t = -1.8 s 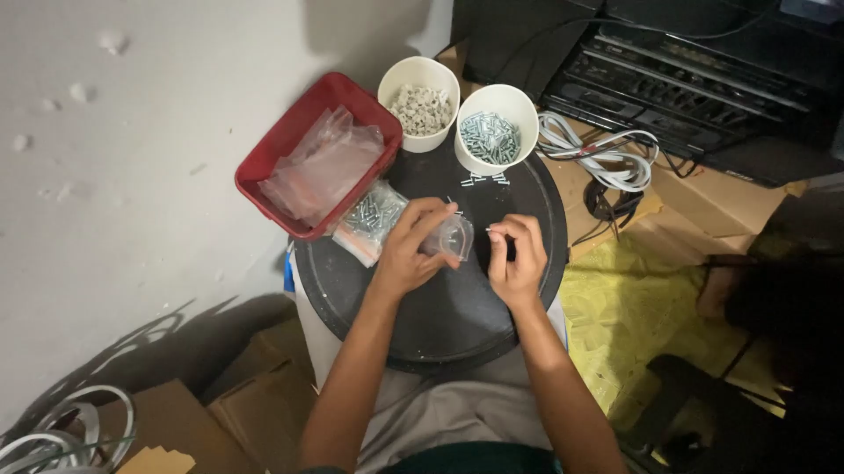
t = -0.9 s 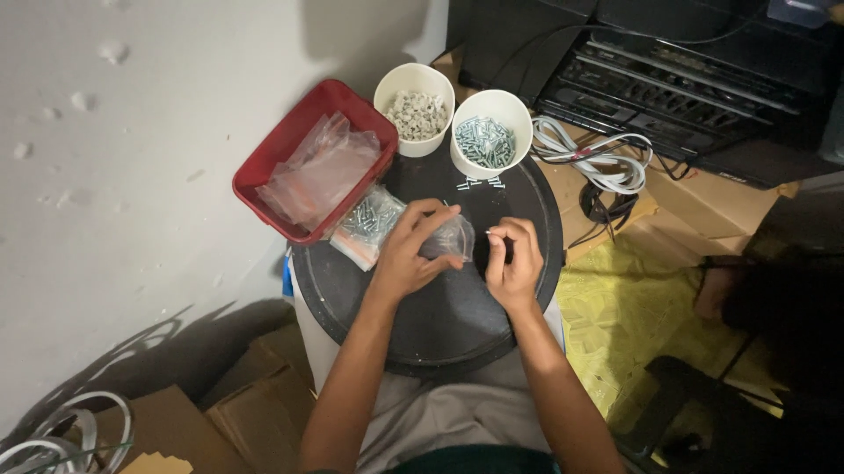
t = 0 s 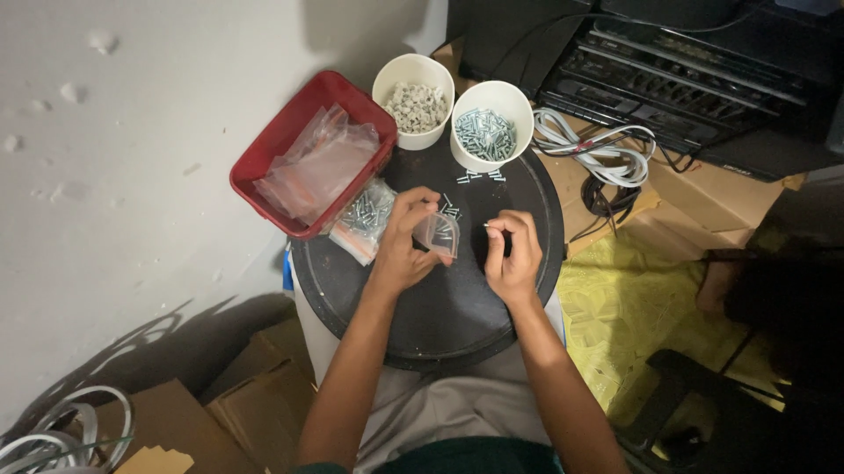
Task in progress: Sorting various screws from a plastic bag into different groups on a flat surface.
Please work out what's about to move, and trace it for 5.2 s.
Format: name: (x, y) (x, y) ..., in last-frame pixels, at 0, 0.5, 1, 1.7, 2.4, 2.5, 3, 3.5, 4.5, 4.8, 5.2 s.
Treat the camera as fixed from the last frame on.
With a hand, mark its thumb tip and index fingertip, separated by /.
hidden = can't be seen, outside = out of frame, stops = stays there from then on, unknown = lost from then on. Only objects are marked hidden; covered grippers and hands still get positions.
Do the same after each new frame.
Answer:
small clear plastic bag: (438, 234) (453, 232) (423, 220) (445, 230) (438, 225) stops
left hand: (458, 260)/(439, 198) (473, 255)/(466, 204) (424, 245)/(422, 191) (469, 255)/(449, 203) (453, 244)/(441, 199) (456, 246)/(442, 201) (456, 244)/(443, 200) (457, 244)/(444, 199) (447, 240)/(442, 198) stops
right hand: (495, 224)/(492, 222) (494, 225)/(493, 221) (458, 234)/(454, 234) (478, 227)/(479, 226) (466, 203)/(463, 177) (464, 199)/(461, 181) (474, 201)/(472, 184) (469, 203)/(470, 179) (461, 209)/(451, 187) (468, 207)/(456, 188) (472, 209)/(456, 198)

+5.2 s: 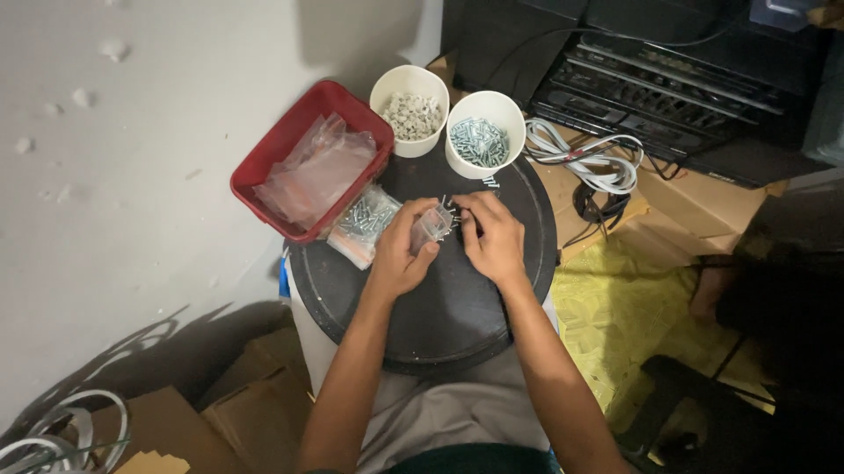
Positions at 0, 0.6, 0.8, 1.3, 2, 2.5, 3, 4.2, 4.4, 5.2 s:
small clear plastic bag: (431, 226) (434, 224) (436, 224) (435, 223) (424, 219) (446, 205) (456, 203) (440, 217) (432, 212) (446, 222)
small silver screw: hidden hidden hidden hidden hidden hidden hidden (484, 192) (482, 208) (491, 209)
left hand: (441, 239)/(435, 200) (447, 240)/(434, 198) (450, 237)/(434, 197) (449, 237)/(435, 198) (432, 228)/(426, 194) (442, 208)/(452, 185) (446, 207)/(458, 184) (454, 229)/(441, 190) (437, 222)/(432, 189) (467, 242)/(443, 183)
right hand: (467, 211)/(452, 201) (465, 221)/(459, 215) (465, 220)/(461, 216) (469, 220)/(463, 214) (469, 218)/(469, 218) (474, 219)/(463, 202) (476, 216)/(470, 210) (493, 213)/(492, 199) (488, 213)/(490, 208) (497, 212)/(494, 209)

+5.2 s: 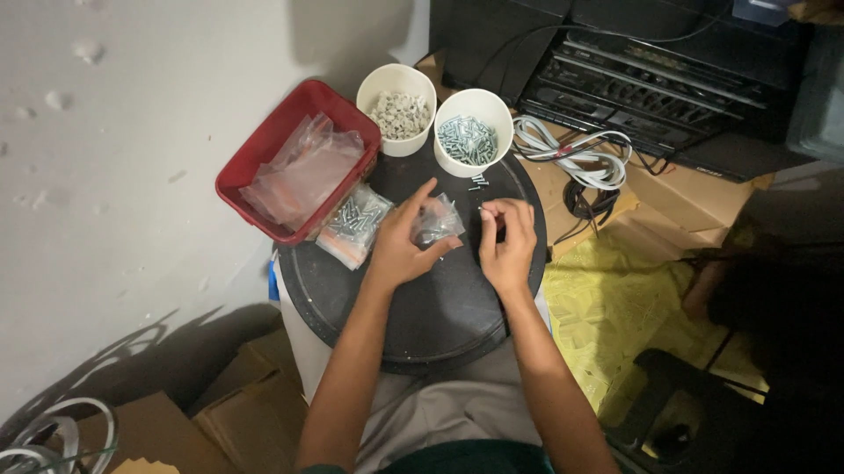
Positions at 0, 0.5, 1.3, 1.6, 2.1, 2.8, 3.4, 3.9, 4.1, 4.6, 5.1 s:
small clear plastic bag: (437, 221) (429, 219) (439, 221) (436, 220) (414, 207) (442, 224) (428, 212) (432, 220) (432, 221) (426, 217) (441, 221)
left hand: (458, 241)/(433, 182) (446, 231)/(438, 187) (461, 239)/(441, 190) (453, 233)/(442, 189) (398, 222)/(422, 182) (462, 243)/(447, 197) (433, 217)/(434, 188) (449, 241)/(431, 184) (458, 239)/(442, 192) (430, 230)/(435, 189) (461, 243)/(446, 192)
right hand: (488, 210)/(484, 208) (483, 207)/(482, 186) (484, 207)/(480, 208) (481, 216)/(474, 212) (456, 233)/(456, 227) (489, 216)/(484, 214) (476, 219)/(474, 211) (479, 212)/(480, 208) (474, 217)/(475, 214) (479, 216)/(477, 215) (489, 219)/(487, 216)

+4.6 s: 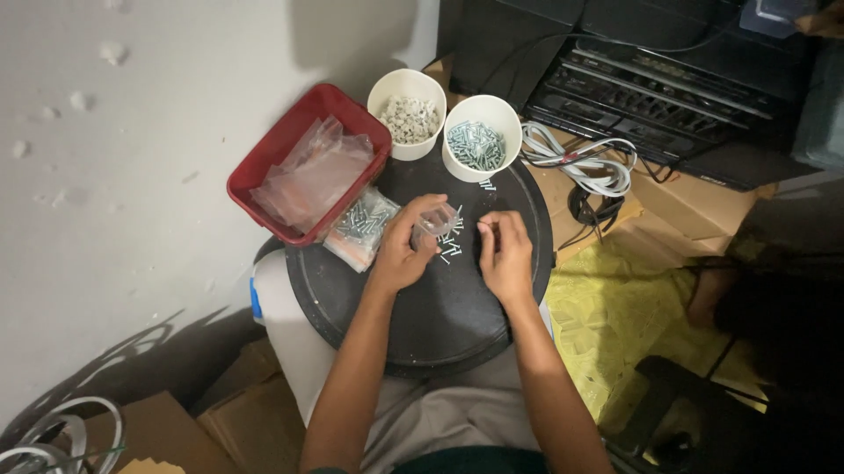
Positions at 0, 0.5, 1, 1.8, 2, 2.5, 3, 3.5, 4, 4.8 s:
small clear plastic bag: (434, 222) (448, 226) (434, 215) (433, 214) (433, 214) (450, 231) (431, 212) (430, 221) (438, 227) (430, 221)
small silver screw: hidden hidden hidden hidden (453, 254) (490, 226) hidden hidden hidden hidden
small silver screw: hidden hidden hidden hidden hidden hidden hidden (448, 254) (471, 234) hidden
left hand: (438, 235)/(443, 195) (468, 249)/(453, 197) (432, 230)/(433, 193) (433, 228)/(431, 187) (435, 228)/(433, 189) (468, 253)/(457, 199) (434, 222)/(437, 188) (441, 242)/(432, 181) (457, 243)/(451, 197) (443, 233)/(438, 189)
right hand: (485, 222)/(484, 221) (496, 225)/(494, 223) (462, 246)/(461, 245) (452, 254)/(456, 254) (451, 254)/(454, 254) (499, 229)/(495, 229) (453, 250)/(451, 252) (448, 255)/(453, 255) (475, 234)/(474, 232) (449, 252)/(451, 251)

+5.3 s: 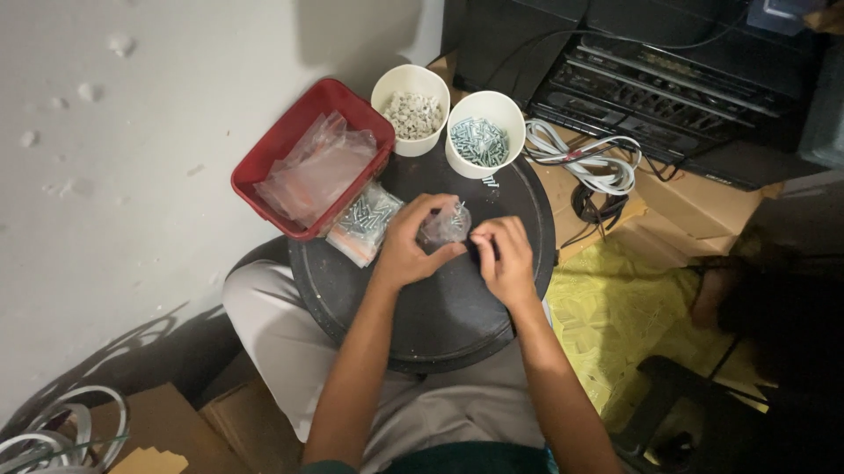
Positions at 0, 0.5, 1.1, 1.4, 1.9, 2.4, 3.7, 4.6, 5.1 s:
left hand: (467, 247)/(455, 199) (456, 236)/(447, 190) (466, 243)/(451, 196) (474, 257)/(468, 207) (455, 235)/(445, 190) (473, 252)/(459, 203) (461, 235)/(448, 197) (447, 224)/(440, 188) (467, 246)/(455, 201)
right hand: (475, 233)/(474, 232) (472, 234)/(470, 228) (472, 234)/(470, 236) (487, 234)/(485, 232) (450, 249)/(457, 250) (493, 228)/(493, 232) (496, 206)/(499, 210) (472, 212)/(464, 205) (494, 210)/(491, 207)

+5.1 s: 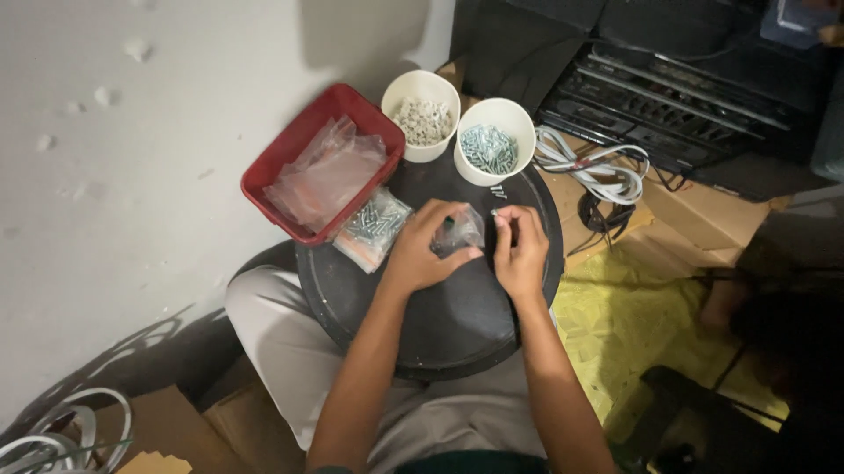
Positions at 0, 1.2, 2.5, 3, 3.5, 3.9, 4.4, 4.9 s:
small clear plastic bag: (459, 232) (443, 218) (445, 217) (451, 221) (450, 221) (445, 220) (448, 221) (454, 228)
left hand: (477, 253)/(465, 207) (454, 230)/(450, 193) (457, 231)/(452, 194) (470, 236)/(454, 198) (467, 234)/(458, 196) (461, 230)/(455, 195) (463, 233)/(453, 198) (473, 244)/(461, 203)
right hand: (504, 216)/(501, 214) (465, 240)/(467, 238) (470, 233)/(470, 232) (478, 229)/(480, 232) (486, 227)/(485, 221) (470, 233)/(474, 236) (472, 236)/(475, 236) (497, 224)/(490, 219)

